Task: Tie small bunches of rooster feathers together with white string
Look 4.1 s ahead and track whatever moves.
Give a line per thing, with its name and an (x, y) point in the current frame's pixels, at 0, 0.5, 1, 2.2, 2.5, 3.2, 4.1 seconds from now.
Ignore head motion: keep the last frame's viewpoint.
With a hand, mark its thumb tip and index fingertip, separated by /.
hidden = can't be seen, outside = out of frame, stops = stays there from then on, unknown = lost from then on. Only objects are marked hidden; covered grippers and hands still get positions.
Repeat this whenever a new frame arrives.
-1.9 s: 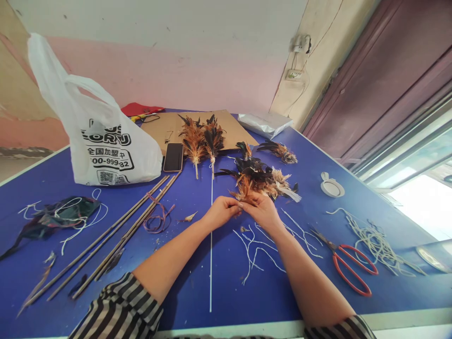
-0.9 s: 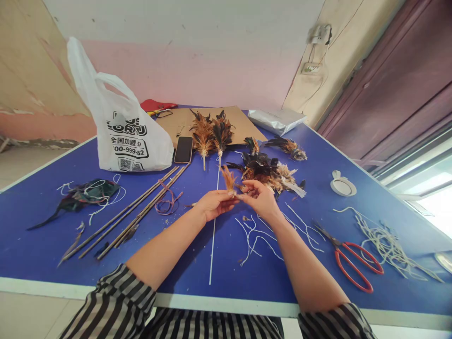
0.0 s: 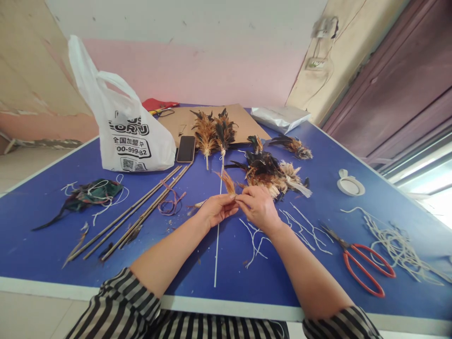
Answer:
small orange-brown feather bunch: (229, 185) (234, 186) (240, 189) (236, 186) (239, 188) (249, 197) (241, 192)
short piece of white string: hidden hidden hidden (256, 231) (258, 230) (253, 219) (246, 209)
left hand: (235, 197)/(236, 197) (239, 200)/(243, 201) (241, 203)/(244, 205) (237, 197)/(237, 199) (239, 199)/(239, 201) (248, 209)/(249, 211) (242, 202)/(243, 203)
right hand: (240, 201)/(237, 200) (239, 200)/(245, 197) (243, 199)/(241, 198) (259, 223)/(258, 227) (263, 224)/(265, 228) (251, 214)/(252, 216) (252, 211)/(250, 214)

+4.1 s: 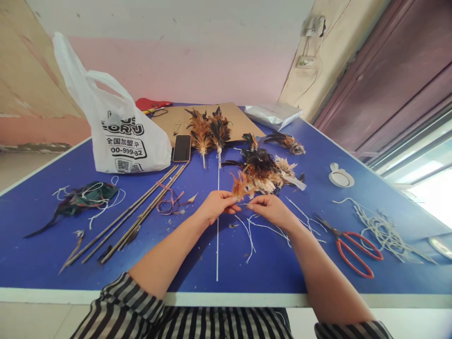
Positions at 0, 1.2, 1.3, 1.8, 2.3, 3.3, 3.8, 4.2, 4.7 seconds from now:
small orange-brown feather bunch: (239, 188) (244, 195) (245, 196) (238, 190) (244, 214) (245, 183) (251, 191) (257, 198) (252, 199)
short piece of white string: (244, 204) (243, 210) (244, 211) (244, 202) (242, 219) (242, 199) (244, 201) stops
left hand: (240, 198)/(241, 199) (244, 207)/(243, 209) (245, 209)/(244, 211) (239, 203)/(239, 205) (246, 219)/(242, 226) (241, 198)/(239, 198) (240, 212)/(244, 217) (247, 203)/(245, 206) (239, 209)/(242, 212)

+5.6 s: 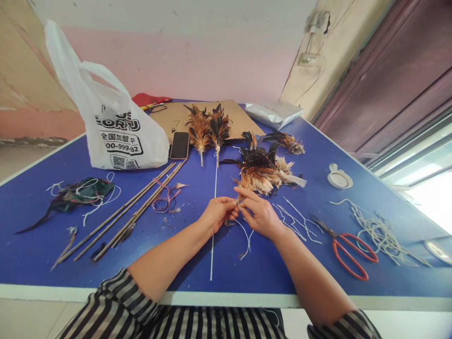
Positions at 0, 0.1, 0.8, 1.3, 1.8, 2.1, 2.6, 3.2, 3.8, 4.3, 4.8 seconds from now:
small orange-brown feather bunch: (240, 201) (240, 201) (242, 199) (242, 198) (241, 199) (240, 200) (237, 198) (232, 204) (231, 200) stops
short piece of white string: (237, 205) (237, 205) (235, 212) (234, 213) (236, 208) (232, 203) (235, 206) (232, 211) stops
left hand: (239, 202)/(238, 205) (239, 203)/(237, 206) (232, 218)/(230, 218) (234, 224)/(226, 221) (236, 203)/(235, 208) (228, 202)/(230, 198) (237, 207)/(237, 207) (236, 207)/(234, 209) (235, 212)/(235, 216) (237, 208)/(234, 212) (234, 213)/(232, 210)

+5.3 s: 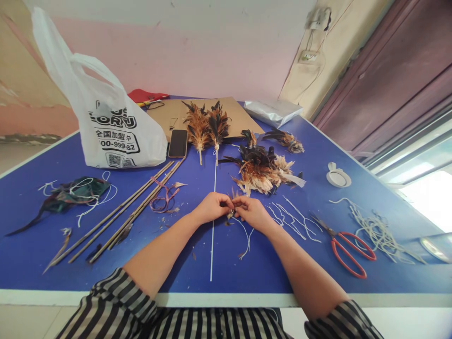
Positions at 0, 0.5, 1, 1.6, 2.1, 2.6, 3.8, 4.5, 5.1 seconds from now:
small orange-brown feather bunch: (232, 202) (227, 208) (227, 209) (224, 214) (226, 212) (227, 211) (222, 173) (203, 166) (203, 166)
short piece of white string: (231, 214) hidden hidden (228, 211) (227, 212) hidden (213, 187) (197, 176) (197, 176)
left hand: (230, 210)/(234, 211) (229, 208)/(230, 210) (227, 209)/(228, 211) (221, 214)/(223, 217) (221, 214)/(220, 219) (221, 215)/(220, 221) (215, 187)/(214, 190) (226, 186)/(228, 186) (236, 195)/(236, 194)
right hand: (237, 209)/(230, 205) (235, 211)/(229, 209) (236, 211)/(231, 205) (236, 209)/(235, 212) (238, 208)/(238, 212) (238, 207)/(237, 212) (252, 195)/(250, 188) (243, 193)/(250, 195) (243, 190)/(244, 194)

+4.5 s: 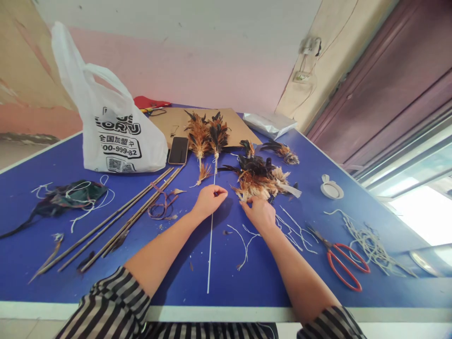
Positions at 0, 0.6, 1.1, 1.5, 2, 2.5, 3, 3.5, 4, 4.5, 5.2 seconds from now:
small tan and cream feather bunch: (244, 195) (242, 189) (238, 191) (233, 191) (227, 191) (222, 188) (229, 190) (231, 190) (232, 191) (223, 186) (225, 189)
left hand: (226, 194)/(227, 194) (235, 203)/(235, 203) (235, 198)/(239, 199) (237, 199)/(238, 199) (232, 197)/(231, 196) (227, 192)/(227, 193) (233, 196)/(233, 197) (236, 200)/(235, 201) (235, 202)/(235, 203) (229, 194)/(227, 194) (232, 197)/(231, 198)
right hand: (242, 201)/(248, 204) (242, 198)/(242, 202) (241, 196)/(242, 201) (236, 200)/(237, 203) (238, 203)/(238, 202) (244, 196)/(244, 199) (235, 201)/(233, 203) (236, 205)/(234, 205) (235, 205)/(239, 207) (253, 196)/(250, 196) (250, 197)/(251, 199)

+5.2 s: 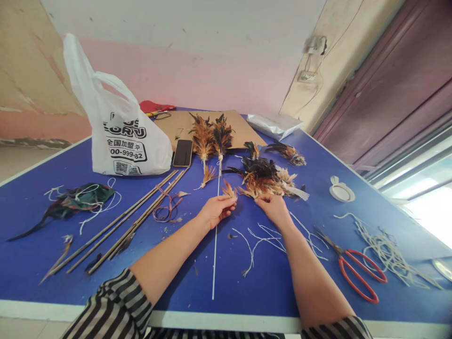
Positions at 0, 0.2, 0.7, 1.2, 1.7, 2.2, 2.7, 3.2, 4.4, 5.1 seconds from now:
small tan and cream feather bunch: (230, 192) (233, 194) (235, 197) (235, 198) (236, 198) (236, 194) (234, 192) (235, 192) (236, 192) (244, 200)
left hand: (237, 200)/(236, 201) (239, 203)/(239, 204) (240, 204)/(241, 204) (239, 205)/(242, 205) (238, 205)/(241, 204) (241, 203)/(242, 202) (240, 202)/(239, 201) (239, 203)/(238, 204) (239, 201)/(240, 201) (242, 211)/(242, 213)
right hand: (255, 200)/(256, 202) (256, 197)/(257, 200) (248, 200)/(250, 203) (252, 195)/(252, 198) (243, 205)/(241, 206) (244, 200)/(243, 200) (242, 201)/(240, 201) (245, 200)/(248, 195) (245, 206)/(244, 198) (243, 208)/(240, 206)

